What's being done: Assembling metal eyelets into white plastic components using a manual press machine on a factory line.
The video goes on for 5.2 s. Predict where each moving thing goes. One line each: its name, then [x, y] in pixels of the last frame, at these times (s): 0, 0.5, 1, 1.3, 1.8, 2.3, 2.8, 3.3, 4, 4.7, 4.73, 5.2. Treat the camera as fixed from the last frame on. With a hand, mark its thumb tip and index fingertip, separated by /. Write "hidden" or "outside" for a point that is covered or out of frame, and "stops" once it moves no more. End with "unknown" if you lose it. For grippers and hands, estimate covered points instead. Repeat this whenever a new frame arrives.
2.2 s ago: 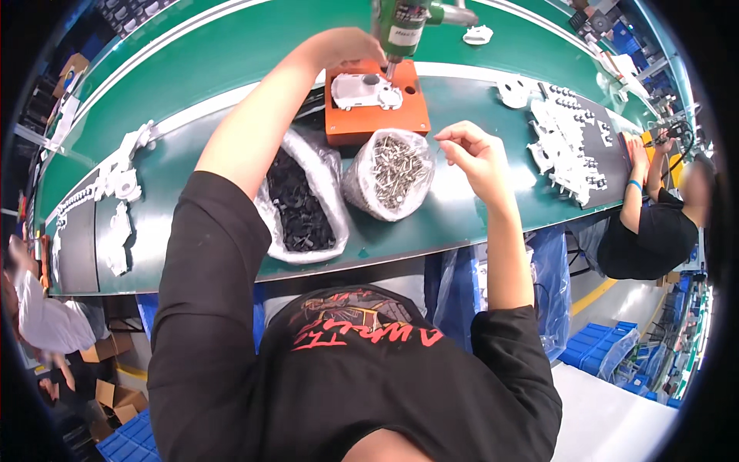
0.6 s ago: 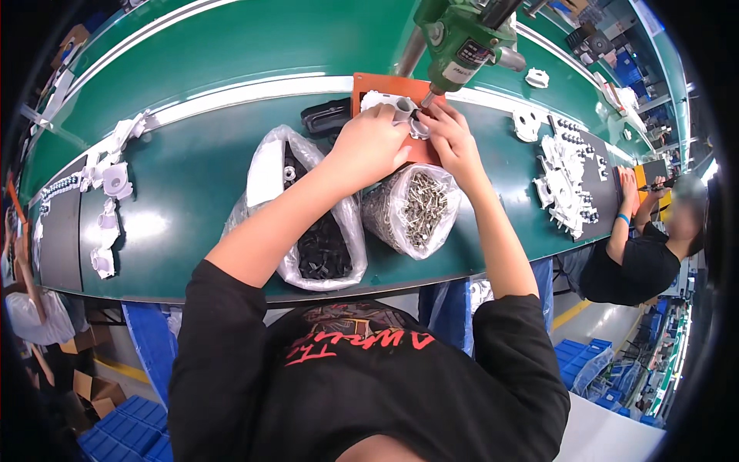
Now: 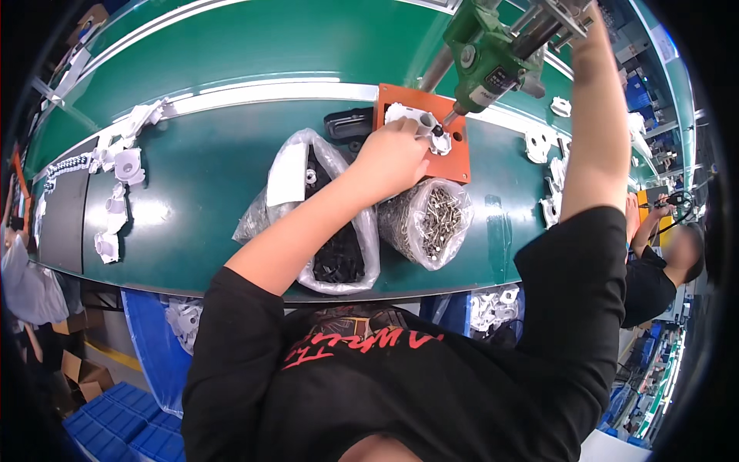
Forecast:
white plastic housing assembly: [419, 125] [419, 125] [445, 122] [292, 54] [537, 146] stops
white plastic housing with tube: [117, 210] [117, 210] [117, 210] [117, 210] [116, 193] [327, 264] [343, 260] [369, 252] [434, 130] [426, 133] stops
white plastic cover plate: [538, 142] [538, 142] [538, 142] [531, 144] [546, 186] [384, 278] [386, 271] [390, 275] [450, 154] hidden hidden hidden
left hand: [427, 163]/[426, 144] [429, 151]/[421, 127] [429, 124]/[427, 94] [335, 68]/[313, 43] [117, 192]/[110, 189] [310, 241]/[315, 202] [337, 260]/[346, 215] [341, 259]/[351, 212] [413, 134]/[419, 124] [406, 143]/[411, 133] [404, 145]/[408, 135] [312, 238]/[313, 230]
right hand: outside [611, 213]/[576, 185] [545, 86]/[552, 70] [526, 144]/[535, 137] [557, 184]/[548, 169] [416, 240]/[421, 216] [404, 247]/[412, 237] [406, 253]/[398, 229] [492, 240]/[496, 222] [437, 201]/[439, 192] [437, 200]/[438, 191] [445, 197]/[446, 189]

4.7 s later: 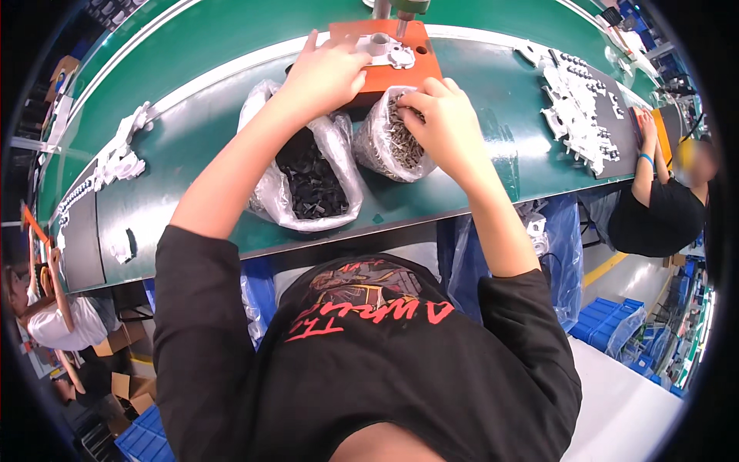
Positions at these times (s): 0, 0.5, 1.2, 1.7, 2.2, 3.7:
small black plastic piece: hidden [291, 171] [297, 146] [310, 123] [400, 21] [395, 38]
metal eyelet pin: hidden [411, 100] [436, 96] [446, 99] [461, 84] [404, 43]
left hand: [360, 65]/[362, 56] [286, 176]/[287, 168] [293, 158]/[282, 150] [302, 133]/[293, 127] [393, 17]/[390, 17] [399, 79]/[390, 54]
right hand: [408, 110]/[407, 101] [417, 106]/[415, 96] [447, 104]/[440, 98] [455, 108]/[448, 100] [464, 84]/[461, 77] [408, 46]/[409, 43]

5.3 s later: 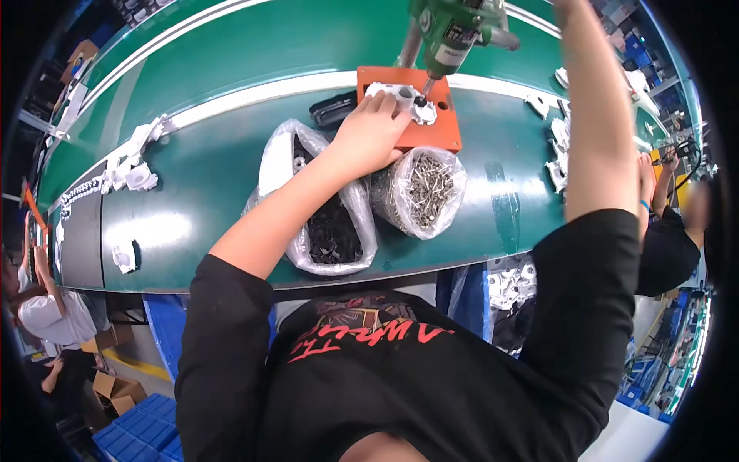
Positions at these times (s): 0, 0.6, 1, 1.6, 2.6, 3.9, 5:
press lever with red grip: hidden [525, 98] [518, 24] hidden hidden hidden hidden
white plastic housing with tube: [402, 99] [402, 99] [405, 108] [331, 59] [501, 60] stops
white plastic housing with tube: [141, 177] [141, 177] [141, 177] [141, 177] [156, 185] [322, 258] [402, 111]
white plastic cover plate: hidden hidden [562, 193] [556, 176] [555, 190] [351, 241] [412, 127]
small black plastic piece: [420, 102] [420, 102] [423, 113] [337, 48] hidden hidden hidden
left hand: [388, 149]/[392, 112] [386, 156]/[386, 118] [407, 115]/[392, 96] [340, 69]/[318, 60] [159, 170]/[165, 162] [320, 235]/[335, 225] [402, 120]/[399, 113]
right hand: outside [489, 178]/[503, 171] outside [556, 180]/[572, 162] [578, 185]/[580, 161] [338, 282]/[354, 215] [443, 200]/[444, 192]

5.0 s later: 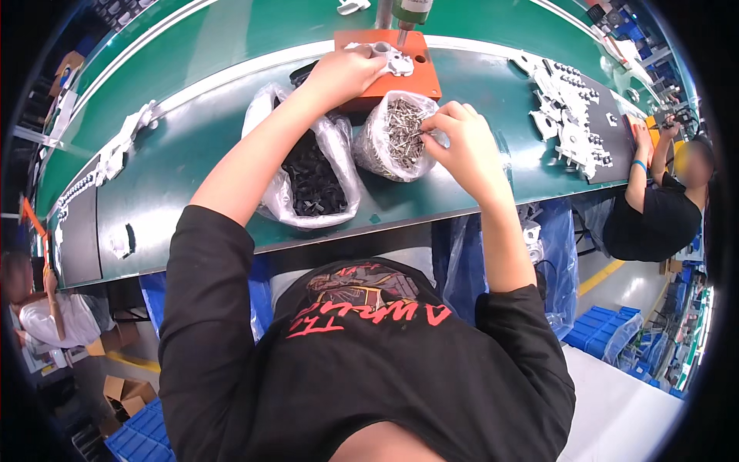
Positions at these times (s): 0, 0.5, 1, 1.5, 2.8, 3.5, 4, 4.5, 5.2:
press lever with red grip: hidden hidden hidden hidden hidden hidden hidden [499, 46] outside
white plastic housing with tube: [379, 58] [377, 57] [377, 57] [377, 57] [377, 57] [377, 57] [377, 57] [377, 57] [331, 45]
small black plastic piece: hidden hidden [293, 164] [389, 30] [397, 54] [394, 53] [393, 53] [393, 53] [352, 34]
metal eyelet pin: hidden hidden [418, 114] [419, 125] [400, 50] [397, 51] [400, 49] hidden hidden
left hand: [380, 67]/[377, 62] [303, 125]/[295, 118] [285, 170]/[280, 163] [379, 21]/[374, 25] [380, 88]/[375, 64] [391, 85]/[384, 68] [387, 76]/[383, 71] [380, 80]/[377, 64] [324, 27]/[309, 37]
right hand: [429, 135]/[429, 126] [431, 129]/[432, 125] [425, 119]/[426, 110] [422, 126]/[428, 117] [401, 49]/[401, 46] [422, 60]/[413, 53] unknown

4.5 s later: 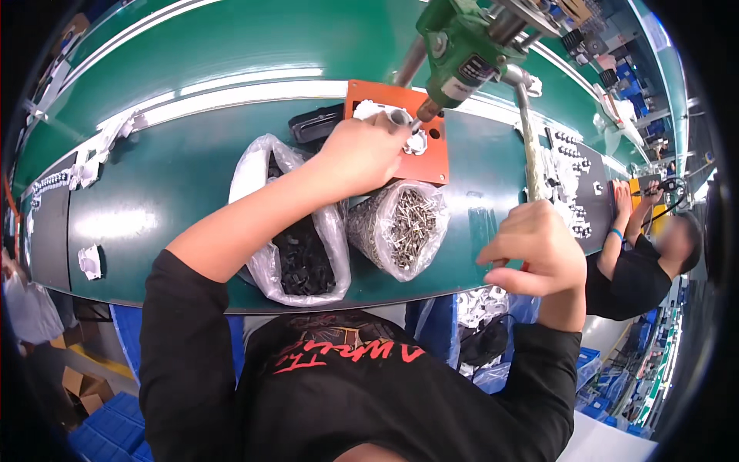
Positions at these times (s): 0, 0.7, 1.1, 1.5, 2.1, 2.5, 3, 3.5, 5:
press lever with red grip: [532, 162] [503, 47] hidden hidden hidden hidden hidden hidden hidden
white plastic housing with tube: [391, 122] [345, 97] [242, 40] stops
white plastic housing with tube: [90, 262] [90, 262] [90, 262] [93, 255] [195, 214] [337, 284] [340, 267] [351, 259] [394, 128]
white plastic cover plate: [536, 203] [536, 203] [525, 190] [489, 203] [498, 211] stops
white plastic cover plate: hidden hidden hidden hidden [544, 207] [369, 277] [356, 274] [364, 267] hidden
small black plastic piece: [412, 127] [373, 94] hidden hidden hidden hidden hidden hidden hidden
left hand: [391, 152]/[392, 132] [343, 76]/[323, 83] [204, 78]/[183, 64] [82, 219]/[73, 228] [179, 203]/[182, 177] [326, 291]/[340, 246] [328, 267]/[337, 239] [329, 289]/[325, 249] [321, 127]/[322, 122]
right hand: [498, 287]/[497, 258] [562, 136]/[561, 118] [512, 197]/[522, 200] [495, 222]/[510, 216] [529, 227]/[555, 217] [356, 314]/[375, 263] [343, 313]/[376, 239] [329, 295]/[403, 218] [419, 223]/[421, 220]

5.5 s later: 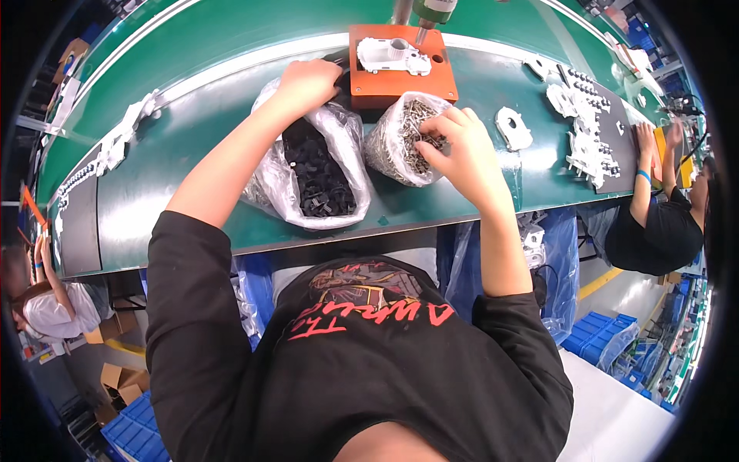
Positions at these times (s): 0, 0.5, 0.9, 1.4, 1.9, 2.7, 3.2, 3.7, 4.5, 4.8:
black plastic tray: [339, 60] [339, 60] [339, 60] [339, 60] [340, 62] [330, 47] stops
small black plastic piece: hidden hidden hidden hidden hidden hidden [377, 33] [411, 54] stops
metal eyelet pin: hidden [432, 126] [436, 124] [436, 126] [434, 126] [434, 126] [433, 125] [431, 125] [417, 51] [420, 50]
left hand: [330, 88]/[330, 74] [317, 101]/[322, 93] [305, 96]/[302, 95] [322, 86]/[317, 83] [317, 76]/[320, 73] [313, 79]/[309, 73] [381, 30]/[376, 31] [407, 41]/[409, 38] [400, 98]/[393, 67] [399, 98]/[396, 66]
right hand: [427, 141]/[429, 131] [435, 131]/[437, 123] [441, 129]/[442, 121] [441, 131]/[443, 121] [439, 132]/[441, 122] [439, 132]/[440, 121] [438, 131]/[440, 121] [438, 133]/[439, 123] [416, 49]/[417, 48] [421, 49]/[422, 48]

